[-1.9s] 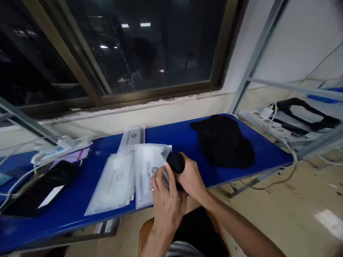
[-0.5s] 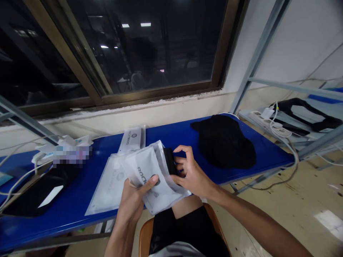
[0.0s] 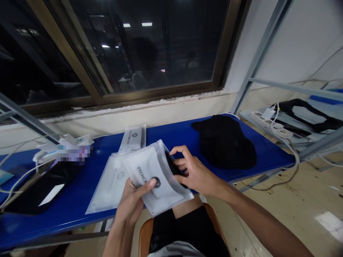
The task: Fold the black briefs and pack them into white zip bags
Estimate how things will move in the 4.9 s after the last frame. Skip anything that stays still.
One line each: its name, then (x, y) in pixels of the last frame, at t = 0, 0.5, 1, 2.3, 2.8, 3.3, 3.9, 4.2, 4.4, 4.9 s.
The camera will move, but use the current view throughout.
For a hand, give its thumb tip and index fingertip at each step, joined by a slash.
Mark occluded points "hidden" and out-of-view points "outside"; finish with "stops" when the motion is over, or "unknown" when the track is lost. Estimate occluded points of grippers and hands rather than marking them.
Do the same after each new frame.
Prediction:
folded black briefs: (171, 166) (162, 161) (153, 157) hidden hidden hidden hidden hidden hidden hidden
white zip bag with logo: (155, 178) (150, 165) (157, 156) (129, 135) (128, 136) (120, 137) stops
black briefs: (225, 141) (225, 141) (225, 141) (225, 141) (225, 141) (219, 146) (217, 147) (216, 148) (212, 149) (176, 161)
left hand: (160, 178)/(155, 170) (139, 161)/(138, 155) (190, 154)/(196, 153) (126, 132)/(121, 126) (141, 134)/(134, 128) (142, 134)/(135, 127) (145, 135)/(135, 126) (148, 132)/(135, 121) (179, 134)/(178, 118) (168, 120)/(166, 120)
right hand: (168, 181)/(167, 157) (177, 160)/(174, 155) (187, 158)/(186, 158) (185, 151)/(182, 150) (210, 146)/(212, 133) (199, 152)/(198, 141) (222, 136)/(222, 128) (220, 128)/(217, 127) (208, 130)/(211, 129) (195, 126)/(196, 123)

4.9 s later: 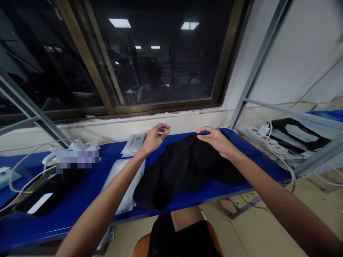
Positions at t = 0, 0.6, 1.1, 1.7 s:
black briefs: (180, 168) (182, 153) (173, 137) (164, 126)
left hand: (173, 131)/(171, 131) (171, 140)/(178, 132) (139, 131)/(144, 122) (137, 114)/(140, 104)
right hand: (197, 137)/(198, 135) (190, 133)/(188, 126) (198, 114)/(197, 109) (198, 95)/(194, 97)

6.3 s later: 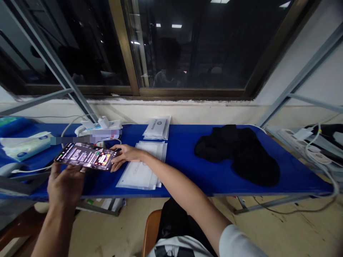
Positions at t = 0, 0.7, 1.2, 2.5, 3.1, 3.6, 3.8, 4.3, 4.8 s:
left hand: (76, 162)/(75, 159) (92, 157)/(74, 153) (93, 165)/(71, 158) unknown
right hand: (106, 165)/(105, 152) (104, 161)/(106, 152) (105, 158)/(107, 149) (102, 159)/(106, 153) (104, 160)/(106, 153) (111, 165)/(104, 152) stops

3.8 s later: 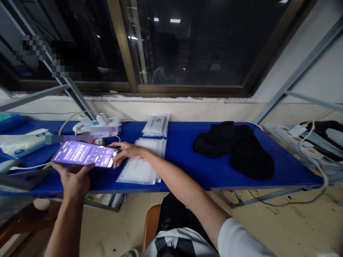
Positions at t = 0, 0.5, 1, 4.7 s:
right hand: (111, 163)/(103, 149) (109, 165)/(102, 150) (109, 164)/(102, 150) (234, 128)/(225, 127)

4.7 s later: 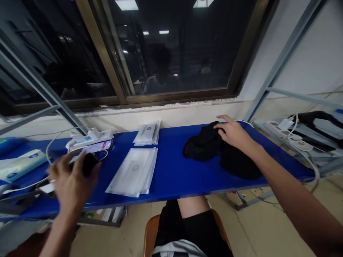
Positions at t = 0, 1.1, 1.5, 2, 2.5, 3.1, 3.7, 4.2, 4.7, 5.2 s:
black briefs: (204, 143) (184, 108) (180, 101) (182, 98) (178, 100) (185, 159) (184, 156) (186, 155) (187, 154) (189, 154)
right hand: (219, 130)/(212, 129) (233, 65)/(230, 68) (221, 68)/(211, 68) (234, 37)/(231, 47) (215, 80)/(219, 79) (202, 135)/(202, 137) (186, 136)/(187, 128) (201, 136)/(190, 131) (197, 131)/(196, 131) (216, 155)/(211, 158)

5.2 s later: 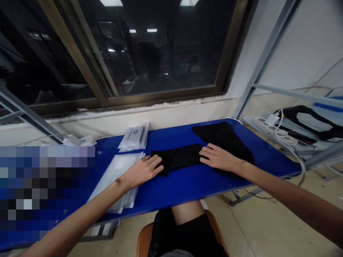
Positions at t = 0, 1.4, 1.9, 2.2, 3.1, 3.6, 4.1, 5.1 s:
black briefs: (179, 158) (188, 169) (188, 168) (188, 176) (185, 164) (183, 167) (174, 172) (189, 158)
left hand: (154, 167)/(159, 169) (179, 184)/(179, 175) (172, 171)/(174, 167) (172, 170)/(177, 170) (169, 162)/(170, 159) (175, 157)/(173, 156) (175, 157)/(174, 153) (131, 179)/(130, 178)
right hand: (207, 157)/(203, 161) (184, 154)/(181, 155) (182, 152)/(177, 152) (180, 168)/(171, 163) (181, 160)/(175, 155) (178, 163)/(178, 157) (174, 170)/(169, 163) (189, 156)/(186, 154)

